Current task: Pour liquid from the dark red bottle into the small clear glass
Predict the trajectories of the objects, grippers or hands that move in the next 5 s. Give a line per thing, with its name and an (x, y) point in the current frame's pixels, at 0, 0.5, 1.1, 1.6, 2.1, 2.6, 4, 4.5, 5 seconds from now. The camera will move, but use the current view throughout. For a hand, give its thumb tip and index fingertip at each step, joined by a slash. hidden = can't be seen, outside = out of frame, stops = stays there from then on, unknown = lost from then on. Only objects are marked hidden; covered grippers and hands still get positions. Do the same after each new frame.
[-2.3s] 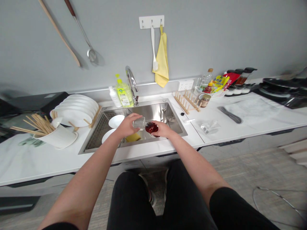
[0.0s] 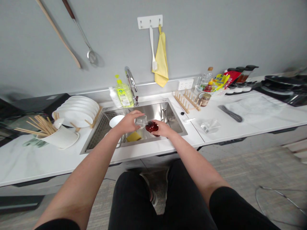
left hand: (140, 126)/(146, 115) (140, 125)/(146, 115) (141, 125)/(147, 114) (141, 125)/(147, 115) (141, 125)/(148, 114) (141, 125)/(149, 114) (141, 123)/(150, 114) stops

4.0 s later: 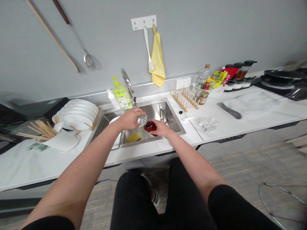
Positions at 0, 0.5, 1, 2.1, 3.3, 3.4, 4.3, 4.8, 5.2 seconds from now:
small clear bottle: (141, 119) (142, 118) (143, 118) (144, 117) (142, 118) (142, 118) (137, 122) stops
left hand: (139, 124)/(147, 114) (139, 123)/(148, 113) (140, 122)/(149, 113) (141, 121)/(150, 113) (140, 122)/(148, 112) (140, 123)/(147, 112) (140, 128)/(138, 116) (140, 129)/(136, 117) (140, 127)/(139, 114)

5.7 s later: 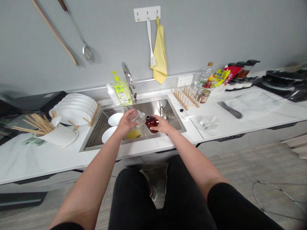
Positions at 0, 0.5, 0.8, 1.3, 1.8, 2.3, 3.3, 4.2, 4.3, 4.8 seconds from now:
dark red bottle: (152, 123) (155, 117) (177, 115) (193, 119) (195, 116) stops
small clear bottle: (138, 118) (134, 124) (136, 126) (136, 126) (136, 126) (137, 127) (136, 126) (137, 126) stops
white pump cap with tube: (188, 117) (188, 117) hidden hidden hidden hidden hidden (151, 111) (148, 112) (143, 118)
left hand: (140, 124)/(136, 111) (136, 127)/(129, 119) (138, 130)/(131, 120) (138, 129)/(132, 120) (138, 130)/(132, 120) (138, 130)/(132, 121) (138, 130)/(132, 121) (140, 132)/(134, 121) stops
right hand: (150, 129)/(149, 117) (154, 122)/(156, 108) (175, 119)/(177, 106) (190, 123)/(196, 109) (193, 120)/(199, 102) (192, 109)/(194, 94) (180, 117)/(179, 115) (150, 114)/(150, 109) (146, 116)/(146, 111) (145, 120)/(142, 117)

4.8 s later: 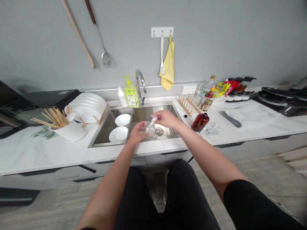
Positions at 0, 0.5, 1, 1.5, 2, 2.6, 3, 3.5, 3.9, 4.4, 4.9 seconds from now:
small clear bottle: (146, 128) (146, 129) (145, 128) (145, 129) (146, 129) (146, 130) (146, 129) (148, 123) (154, 127) (156, 129) (156, 129)
white pump cap with tube: (154, 119) (151, 121) (150, 121) (149, 122) (150, 122) (148, 122) (147, 122) (147, 114) (150, 119) (150, 121) (153, 123)
left hand: (149, 133)/(145, 123) (149, 134)/(145, 123) (149, 133)/(144, 122) (149, 133)/(144, 123) (149, 133)/(145, 123) (149, 133)/(145, 122) (149, 133)/(145, 123) (149, 128)/(145, 118) (152, 123)/(149, 117) (155, 123)/(151, 121) (154, 127)/(158, 121)
right hand: (156, 121)/(152, 119) (151, 125)/(154, 125) (147, 122)/(153, 124) (148, 123)/(151, 123) (152, 132)/(150, 126) (146, 123)/(147, 120) (146, 122)/(146, 121) (150, 132)/(150, 116) (152, 134)/(154, 122) stops

